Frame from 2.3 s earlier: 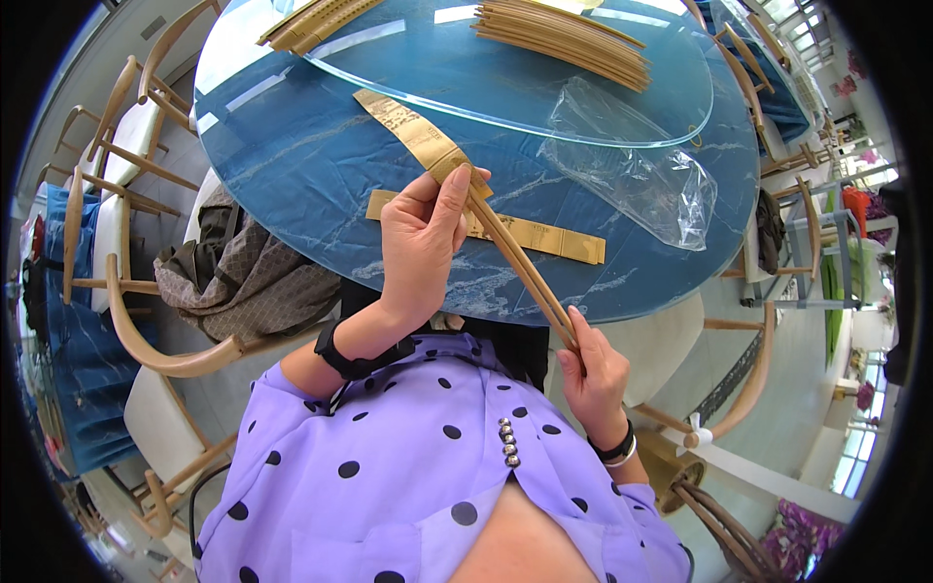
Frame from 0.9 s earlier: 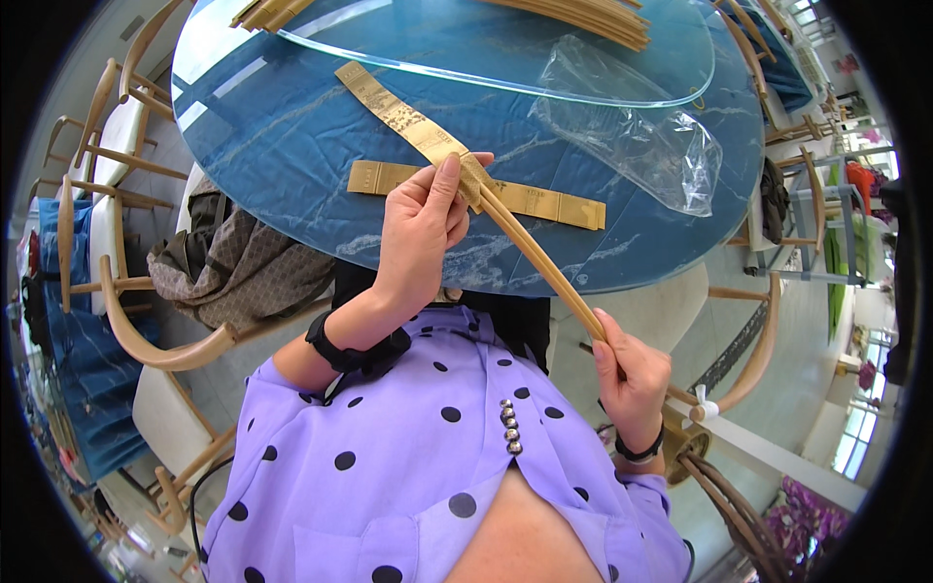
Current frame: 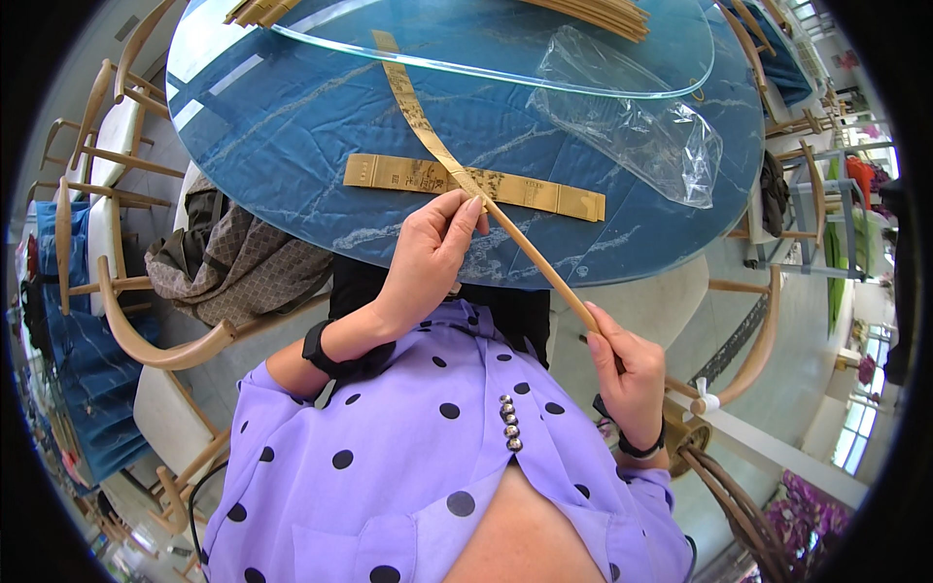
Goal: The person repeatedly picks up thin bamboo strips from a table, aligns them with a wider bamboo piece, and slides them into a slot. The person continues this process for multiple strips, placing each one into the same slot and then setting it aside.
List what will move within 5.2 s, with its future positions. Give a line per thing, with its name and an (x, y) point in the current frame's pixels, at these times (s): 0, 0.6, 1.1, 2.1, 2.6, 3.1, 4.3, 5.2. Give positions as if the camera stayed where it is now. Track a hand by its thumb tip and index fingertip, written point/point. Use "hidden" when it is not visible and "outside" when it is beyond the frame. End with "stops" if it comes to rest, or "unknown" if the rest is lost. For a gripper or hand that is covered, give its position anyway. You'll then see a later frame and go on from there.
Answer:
gold paper chopstick sleeve: (418, 124) (416, 130) (415, 131) (407, 142) (403, 139) (413, 146) (434, 165) (446, 186)
pair of wooden chopsticks: (542, 265) (534, 265) (527, 258) (519, 251) (518, 247) (528, 252) (559, 283) (570, 296)
left hand: (474, 203)/(478, 235) (458, 163)/(497, 183) (459, 172)/(495, 191) (445, 158)/(484, 181) (432, 157)/(460, 151) (447, 166)/(470, 161) (451, 174)/(469, 168) (440, 171)/(471, 170)
right hand: (588, 336)/(590, 301) (571, 333)/(582, 295) (566, 327)/(576, 290) (563, 319)/(572, 284) (562, 307)/(571, 273) (565, 305)/(574, 274) (572, 292)/(579, 265) (585, 280)/(581, 256)

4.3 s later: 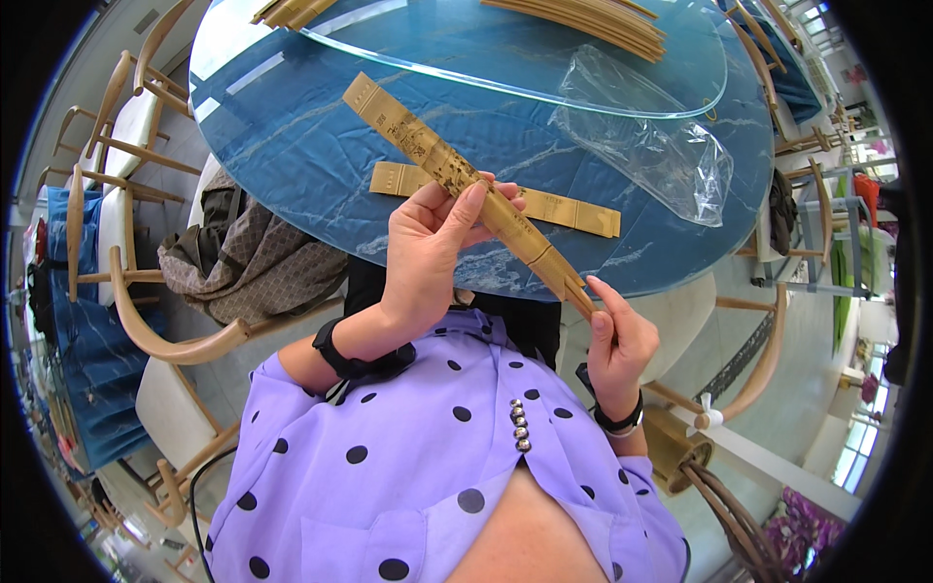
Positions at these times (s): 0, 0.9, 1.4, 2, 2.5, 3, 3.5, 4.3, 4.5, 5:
gold paper chopstick sleeve: (461, 178) (472, 198) (478, 206) (487, 216) (489, 219) (473, 208) (483, 205) (478, 203) (466, 196) (456, 197)
pair of wooden chopsticks: (574, 296) (584, 308) (589, 316) (599, 332) (598, 332) (596, 314) (612, 297) (600, 303) (583, 306) (536, 312)
left hand: (477, 187)/(493, 181) (468, 184)/(496, 184) (453, 176)/(488, 181) (453, 173)/(486, 177) (440, 168)/(482, 172) (408, 148)/(449, 152) (377, 140)/(412, 134) (392, 140)/(431, 135) (435, 152)/(475, 149) (434, 146)/(469, 146)
right hand: (587, 305)/(594, 279) (599, 294)/(596, 271) (605, 292)/(600, 269) (616, 311)/(606, 267) (615, 311)/(601, 269) (600, 312)/(597, 271) (627, 296)/(613, 317) (604, 298)/(594, 317) (561, 306)/(558, 318) (540, 321)/(559, 306)

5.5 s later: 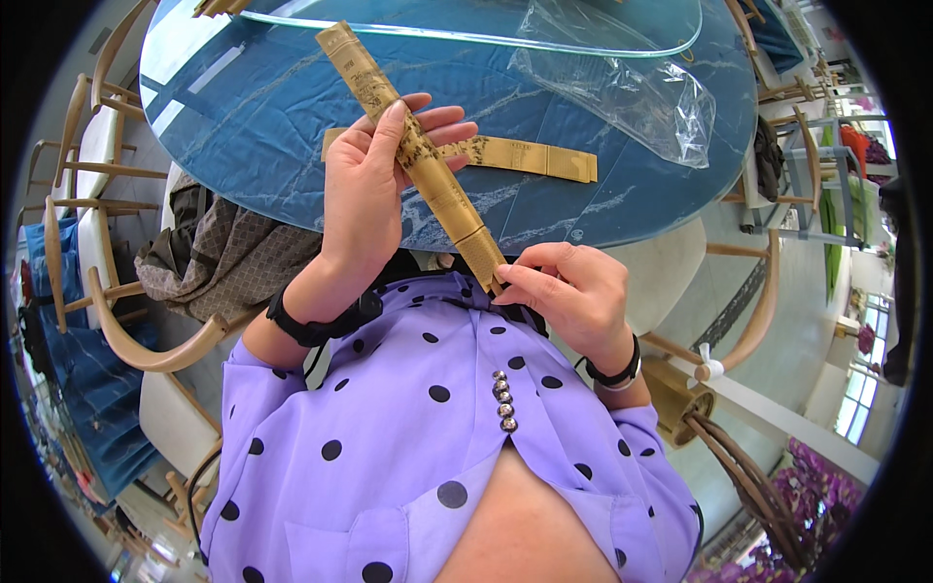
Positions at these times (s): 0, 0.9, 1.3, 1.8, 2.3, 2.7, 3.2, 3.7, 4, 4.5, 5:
gold paper chopstick sleeve: (415, 153) (426, 149) (425, 161) outside outside hidden hidden hidden hidden hidden hidden
pair of wooden chopsticks: hidden hidden hidden hidden hidden hidden outside (486, 56) (520, 218) (553, 249) (653, 231)
left hand: (394, 98)/(431, 100) (419, 107)/(452, 117) (421, 117)/(450, 124) outside outside (324, 5)/outside (392, 184)/(381, 146) (288, 148)/(308, 81) (291, 159)/(443, 137) (454, 181)/(491, 191) (503, 182)/(515, 127)
right hand: (502, 297)/(503, 271) (499, 290)/(508, 276) (483, 296)/(498, 286) (521, 237)/(550, 213) (557, 29)/(572, 20) outside outside (515, 68)/(510, 52) (499, 237)/(516, 207) (495, 263)/(506, 231) (634, 210)/(639, 209)

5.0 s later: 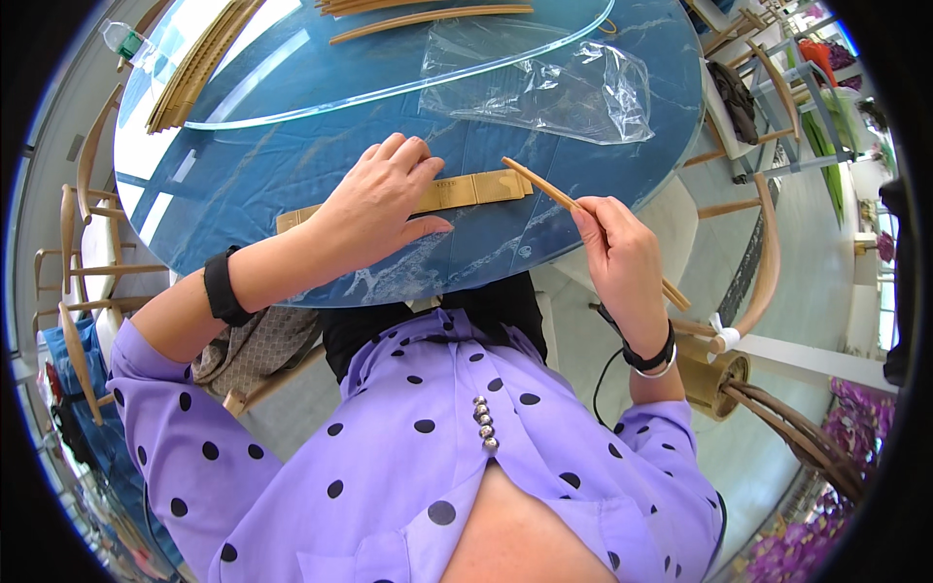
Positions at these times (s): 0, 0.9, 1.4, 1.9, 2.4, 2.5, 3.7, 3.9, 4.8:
gold paper chopstick sleeve: (430, 197) (433, 192) (388, 194) (363, 254) (364, 227) (357, 245) (357, 228) (358, 232) (347, 240)
pair of wooden chopsticks: (601, 227) (554, 205) (549, 218) (530, 234) (518, 241) (518, 245) (522, 244) (523, 244) (591, 261)
left hand: (443, 222)/(440, 167) (447, 207)/(443, 186) (450, 231)/(446, 184) (448, 288)/(445, 237) (458, 274)/(446, 237) (454, 285)/(445, 249) (453, 279)/(455, 246) (456, 275)/(447, 254) (444, 269)/(435, 239)
right hand: (573, 212)/(582, 209) (510, 209)/(518, 189) (495, 223)/(492, 220) (475, 263)/(470, 250) (469, 262)/(467, 257) (469, 272)/(468, 267) (469, 266)/(485, 270) (471, 264)/(485, 269) (535, 260)/(567, 234)

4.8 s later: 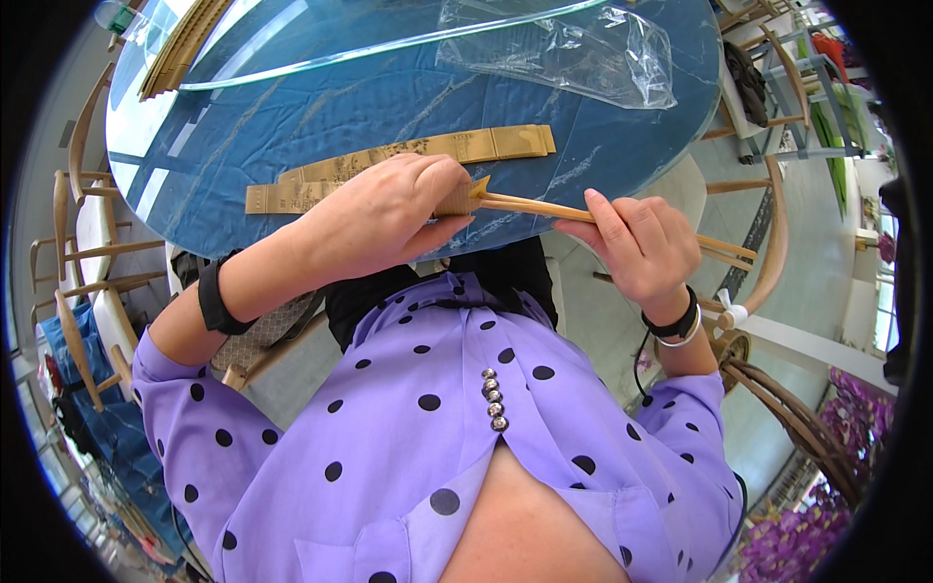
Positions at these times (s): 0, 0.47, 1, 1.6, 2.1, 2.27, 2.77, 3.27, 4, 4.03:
gold paper chopstick sleeve: (357, 197) (356, 196) (347, 195) (375, 124) (325, 144) (328, 145) (247, 163) (283, 148) (291, 144) (292, 145)
pair of wooden chopsticks: (620, 223) (597, 209) (590, 201) (574, 192) (518, 204) (517, 205) (464, 204) (480, 217) stops
left hand: (463, 228)/(454, 195) (461, 228)/(458, 184) (460, 177)/(453, 190) (391, 180)/(395, 166) (389, 171)/(414, 198) (392, 167)/(418, 198) (270, 167)/(314, 159) (333, 160)/(386, 164) (328, 159)/(385, 176) (330, 159)/(386, 176)
right hand: (561, 220)/(596, 194) (553, 220)/(574, 187) (542, 213)/(560, 179) (521, 195)/(540, 165) (473, 210)/(493, 172) (470, 210)/(490, 172) (547, 256)/(551, 212) (563, 269)/(563, 240) (552, 271)/(555, 240) (551, 271)/(554, 240)

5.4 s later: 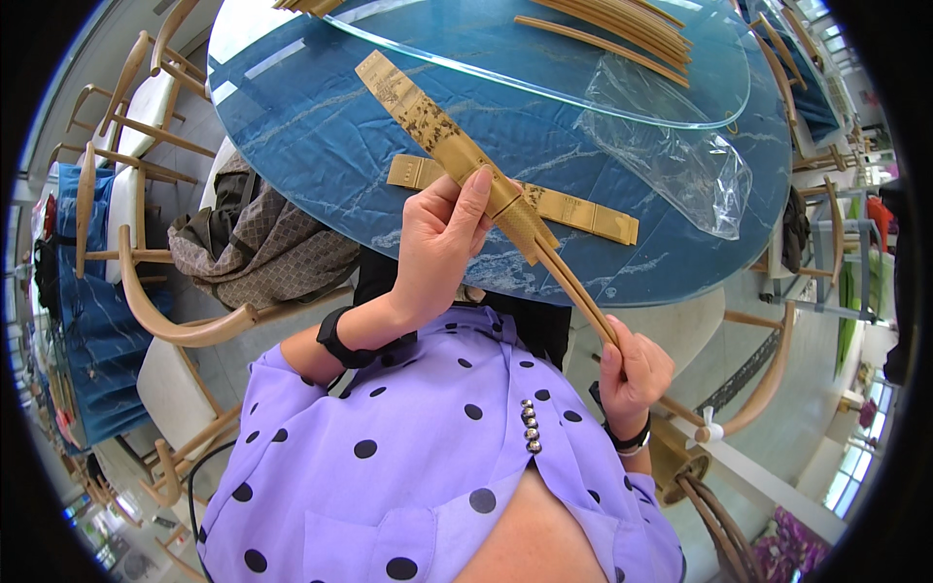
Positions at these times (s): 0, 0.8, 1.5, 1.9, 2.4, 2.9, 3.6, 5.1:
gold paper chopstick sleeve: (453, 150) (460, 155) (478, 173) (487, 184) (494, 198) (502, 205) (477, 195) (510, 199)
pair of wooden chopsticks: (561, 274) (570, 285) (589, 310) (599, 326) (608, 339) (616, 345) (606, 301) (628, 311)
left hand: (478, 169)/(515, 188) (478, 167)/(523, 188) (492, 186)/(530, 209) (486, 179)/(528, 204) (471, 175)/(518, 202) (464, 161)/(504, 176) (405, 137)/(443, 147) (463, 155)/(496, 169)
right hand: (602, 336)/(613, 313) (599, 333)/(609, 310) (598, 333)/(613, 311) (595, 335)/(628, 302) (595, 334)/(632, 296) (595, 329)/(630, 291) (611, 316)/(628, 296) (617, 313)/(626, 300)

